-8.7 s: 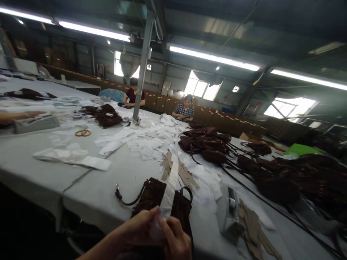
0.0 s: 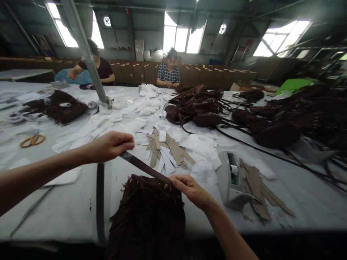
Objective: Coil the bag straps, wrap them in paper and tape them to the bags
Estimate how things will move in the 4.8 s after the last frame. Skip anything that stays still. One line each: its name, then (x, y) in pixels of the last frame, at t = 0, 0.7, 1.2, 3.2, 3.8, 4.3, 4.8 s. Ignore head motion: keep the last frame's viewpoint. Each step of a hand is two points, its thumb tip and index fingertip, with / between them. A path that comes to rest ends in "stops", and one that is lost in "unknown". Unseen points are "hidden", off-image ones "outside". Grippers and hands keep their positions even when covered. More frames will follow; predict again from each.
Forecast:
brown fringed bag: (149, 219) (146, 229) (143, 238) outside stops
long bag strap in white paper sleeve: (142, 166) (157, 187) (163, 197) hidden (50, 244) outside (123, 258)
left hand: (133, 146)/(125, 151) (160, 174)/(152, 179) (164, 187)/(159, 193) unknown
right hand: (172, 177)/(172, 189) (165, 196)/(160, 186) (156, 203)/(157, 195) outside/(77, 235) unknown

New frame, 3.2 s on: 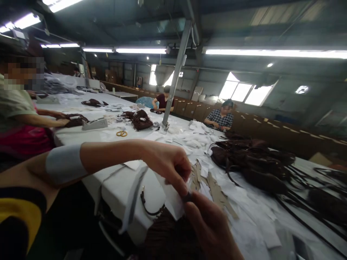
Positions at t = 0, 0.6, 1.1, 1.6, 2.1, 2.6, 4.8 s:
long bag strap in white paper sleeve: (176, 199) (165, 195) (176, 235) (191, 235) (183, 225) (172, 224) (184, 232)
left hand: (184, 192)/(178, 188) (140, 175)/(138, 174) (170, 220)/(167, 217) (189, 228)/(178, 231) (173, 188)/(165, 191) (170, 208)/(165, 235) (176, 222)/(180, 228)

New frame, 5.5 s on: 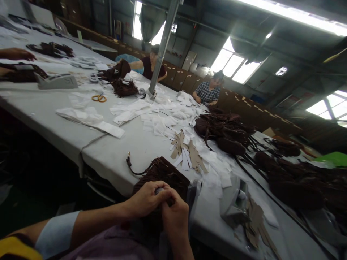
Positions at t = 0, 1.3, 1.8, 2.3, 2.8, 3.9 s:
long bag strap in white paper sleeve: (162, 193) hidden hidden (170, 138) (186, 152) (209, 198)

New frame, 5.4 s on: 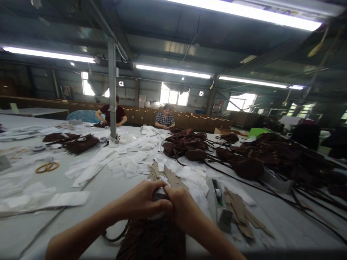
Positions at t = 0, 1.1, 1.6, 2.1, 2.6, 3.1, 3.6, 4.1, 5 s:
long bag strap in white paper sleeve: (159, 199) (157, 182) (124, 134) (137, 164) (156, 165) (158, 170) (158, 180) (153, 190) (133, 187)
left hand: (168, 195)/(168, 192) (175, 168)/(175, 166) (126, 117)/(126, 122) (147, 153)/(143, 155) (149, 147)/(152, 150) (158, 151)/(158, 157) (160, 163)/(161, 166) (164, 180)/(164, 178) (133, 174)/(136, 171)
right hand: (159, 199)/(162, 198) (160, 177)/(165, 179) (174, 183)/(180, 192) (171, 175)/(172, 164) unknown

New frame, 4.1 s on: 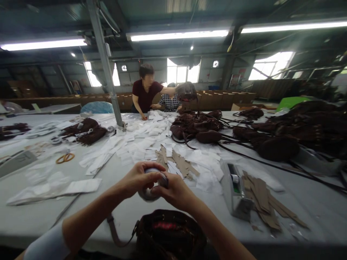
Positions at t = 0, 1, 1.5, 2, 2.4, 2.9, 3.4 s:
long bag strap in white paper sleeve: (151, 185) (128, 182) (147, 169) (149, 188) (155, 197) (165, 197) (164, 208)
left hand: (162, 173)/(165, 170) (125, 168)/(130, 164) (136, 158)/(137, 157) (157, 189)/(157, 179) (155, 176)/(160, 175) (157, 173)/(160, 175) (168, 186)/(167, 185)
right hand: (151, 188)/(154, 185) (159, 186)/(155, 182) (151, 172)/(148, 173) (151, 194)/(153, 187) (155, 200)/(160, 197) (166, 194)/(168, 197) (195, 188)/(185, 191)

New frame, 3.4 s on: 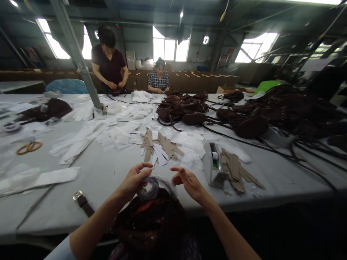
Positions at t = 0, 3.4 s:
long bag strap in white paper sleeve: (149, 188) (155, 206)
left hand: (153, 169)/(152, 167) (145, 202)/(145, 214)
right hand: (180, 168)/(171, 171) (241, 167)/(241, 166)

